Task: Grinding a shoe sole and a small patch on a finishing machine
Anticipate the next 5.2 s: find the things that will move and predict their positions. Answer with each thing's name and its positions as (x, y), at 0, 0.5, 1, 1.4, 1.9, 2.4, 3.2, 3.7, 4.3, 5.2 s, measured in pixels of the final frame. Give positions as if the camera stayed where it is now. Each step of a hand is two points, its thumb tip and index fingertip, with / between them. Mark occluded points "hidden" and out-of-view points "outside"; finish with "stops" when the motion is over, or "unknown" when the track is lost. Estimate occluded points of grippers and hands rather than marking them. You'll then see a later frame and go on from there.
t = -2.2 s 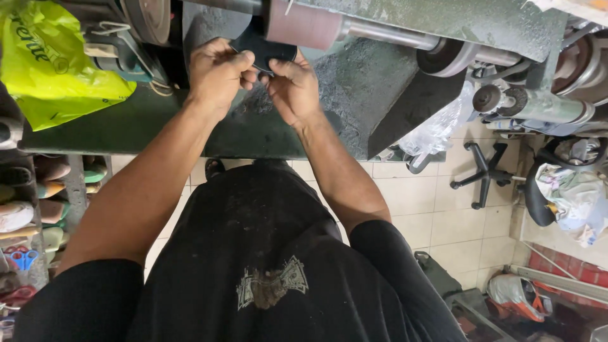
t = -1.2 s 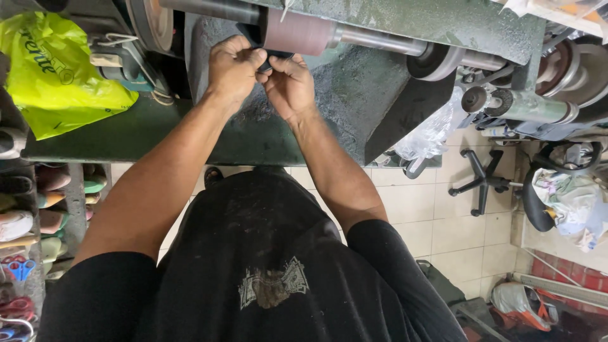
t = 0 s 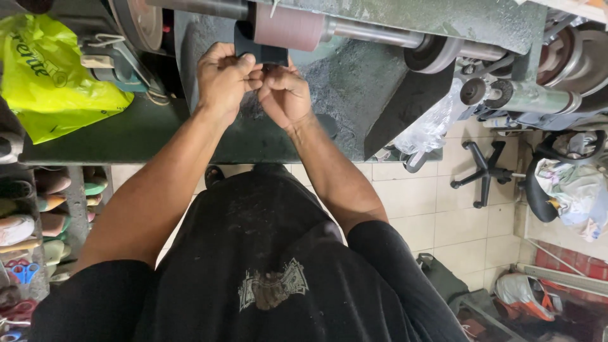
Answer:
small black rubber patch: (261, 45) (272, 84) (259, 44) (262, 86) (265, 52) (256, 52) (278, 60) (275, 78) (262, 53) (283, 54)
left hand: (254, 57)/(247, 54) (261, 89)/(253, 92) (253, 45)/(250, 46) (251, 81)/(249, 72) (266, 75)/(269, 55) (256, 79)/(259, 48) (277, 83)/(279, 51) (257, 102)/(274, 53) (261, 75)/(263, 41) (274, 82)/(283, 39)
right hand: (269, 85)/(270, 57) (275, 96)/(274, 88) (265, 63)/(261, 54) (278, 97)/(277, 73) (270, 64)/(272, 63) (262, 70)/(266, 69) (282, 73)/(282, 71) (283, 102)/(283, 96) (267, 63)/(273, 66) (274, 59)/(273, 47)

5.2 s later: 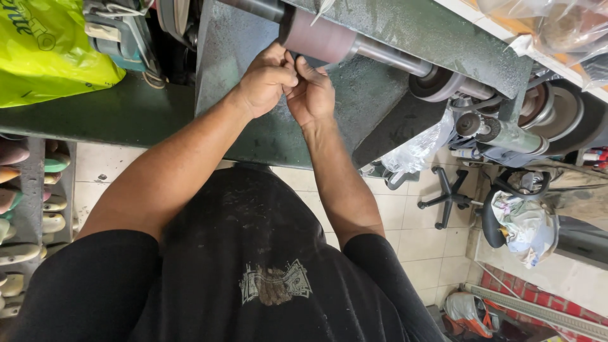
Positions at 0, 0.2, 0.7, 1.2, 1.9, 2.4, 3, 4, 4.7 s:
small black rubber patch: (308, 57) (309, 68) (283, 53) (281, 52) (277, 54) (279, 39) (284, 49) (278, 71) (281, 66)
left hand: (297, 82)/(312, 43) (291, 103)/(306, 76) (265, 78)/(283, 36) (262, 47)/(255, 32) (263, 53)/(261, 48) (272, 34)/(265, 38) (270, 53)/(267, 52) (268, 72)/(267, 72) (270, 66)/(264, 69)
right hand: (296, 60)/(297, 49) (297, 83)/(297, 75) (282, 71)/(288, 69) (286, 83)/(280, 56) (281, 75)/(283, 58) (288, 73)/(281, 50) (291, 70)/(286, 53) (284, 93)/(285, 59) (285, 86)/(287, 60)

